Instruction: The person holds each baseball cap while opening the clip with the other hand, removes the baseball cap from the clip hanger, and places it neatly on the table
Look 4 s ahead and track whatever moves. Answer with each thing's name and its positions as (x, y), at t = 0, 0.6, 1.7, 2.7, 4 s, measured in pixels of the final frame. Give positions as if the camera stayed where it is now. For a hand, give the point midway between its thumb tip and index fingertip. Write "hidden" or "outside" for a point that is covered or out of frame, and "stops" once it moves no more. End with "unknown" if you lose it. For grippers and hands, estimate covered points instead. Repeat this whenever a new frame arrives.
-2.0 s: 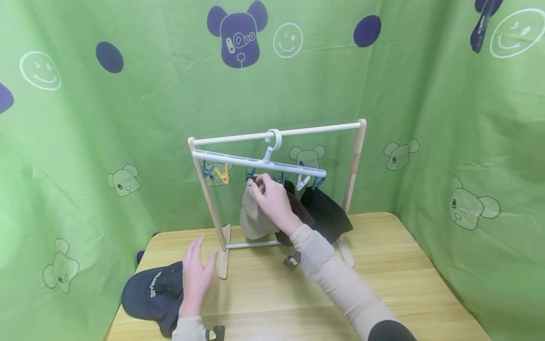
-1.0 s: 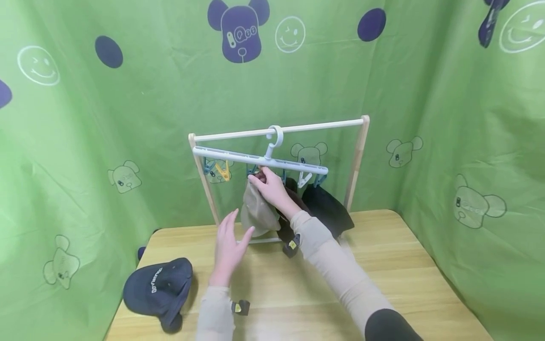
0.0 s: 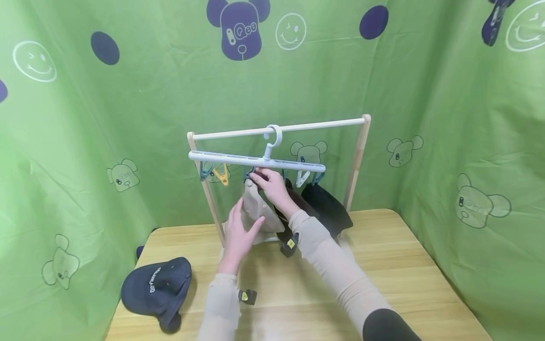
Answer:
beige baseball cap: (260, 208) (258, 209) (253, 213) (247, 216) (244, 219)
left hand: (266, 206) (267, 206) (263, 210) (255, 209) (251, 212)

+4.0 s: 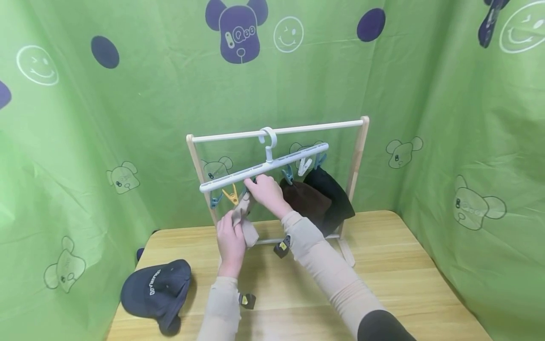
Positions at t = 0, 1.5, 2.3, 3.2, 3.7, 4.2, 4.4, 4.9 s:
beige baseball cap: (244, 221) (244, 227) (240, 234) (230, 240) (224, 242) (219, 245) (216, 247) (202, 255)
left hand: (251, 214) (251, 222) (247, 228) (236, 237) (230, 240) (226, 244) (224, 244) (218, 247)

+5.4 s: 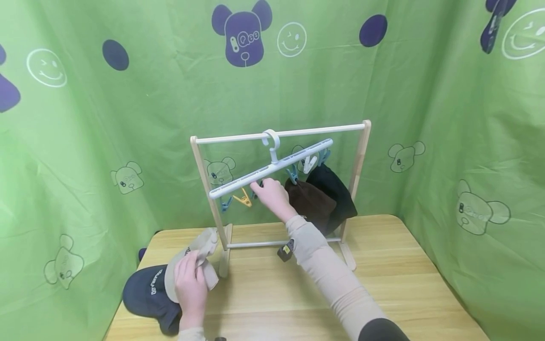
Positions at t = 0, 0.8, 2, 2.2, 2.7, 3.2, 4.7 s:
beige baseball cap: (193, 265) (185, 273) (184, 277) (184, 278) (187, 279) (188, 280) (194, 283)
left hand: (213, 256) (209, 262) (211, 268) (213, 269) (219, 272) (222, 275) (231, 282)

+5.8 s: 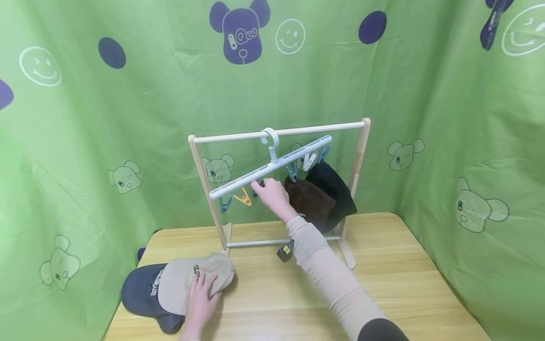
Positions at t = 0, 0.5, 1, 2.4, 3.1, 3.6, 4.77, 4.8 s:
light blue clip hanger: (274, 165) (275, 165) (274, 165) (271, 168) (270, 168) (268, 168) (261, 162) (261, 162)
left hand: (233, 281) (236, 278) (239, 275) (260, 255) (274, 242) (277, 239) (284, 225) (284, 225)
right hand: (271, 187) (271, 187) (271, 186) (269, 185) (269, 185) (267, 186) (287, 182) (287, 181)

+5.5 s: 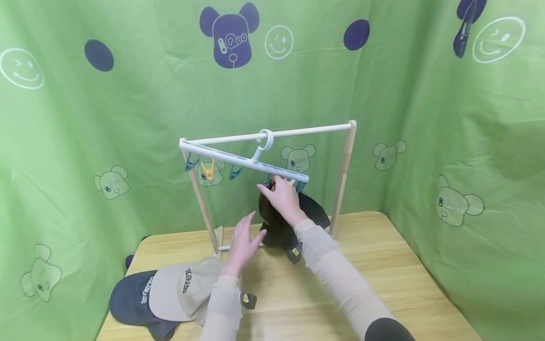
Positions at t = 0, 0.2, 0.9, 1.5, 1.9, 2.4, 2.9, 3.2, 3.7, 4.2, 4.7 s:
brown baseball cap: (276, 216) (276, 216) (270, 224) (269, 225) (268, 226) (263, 227) (261, 228) stops

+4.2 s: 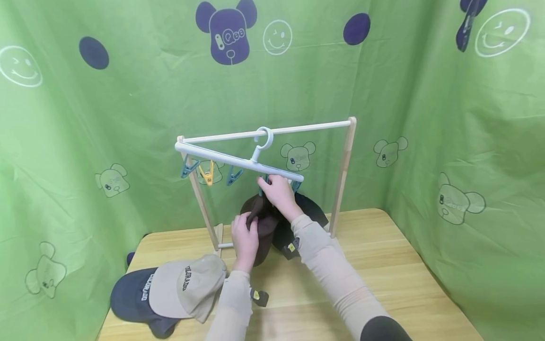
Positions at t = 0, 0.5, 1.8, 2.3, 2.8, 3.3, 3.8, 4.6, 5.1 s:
brown baseball cap: (259, 228) (258, 229) (253, 230) (251, 231) (250, 234) (249, 237) (243, 244) (239, 254) (238, 263)
left hand: (268, 215) (267, 217) (263, 221) (262, 222) (263, 224) (263, 228) (262, 234) (260, 246) (261, 256)

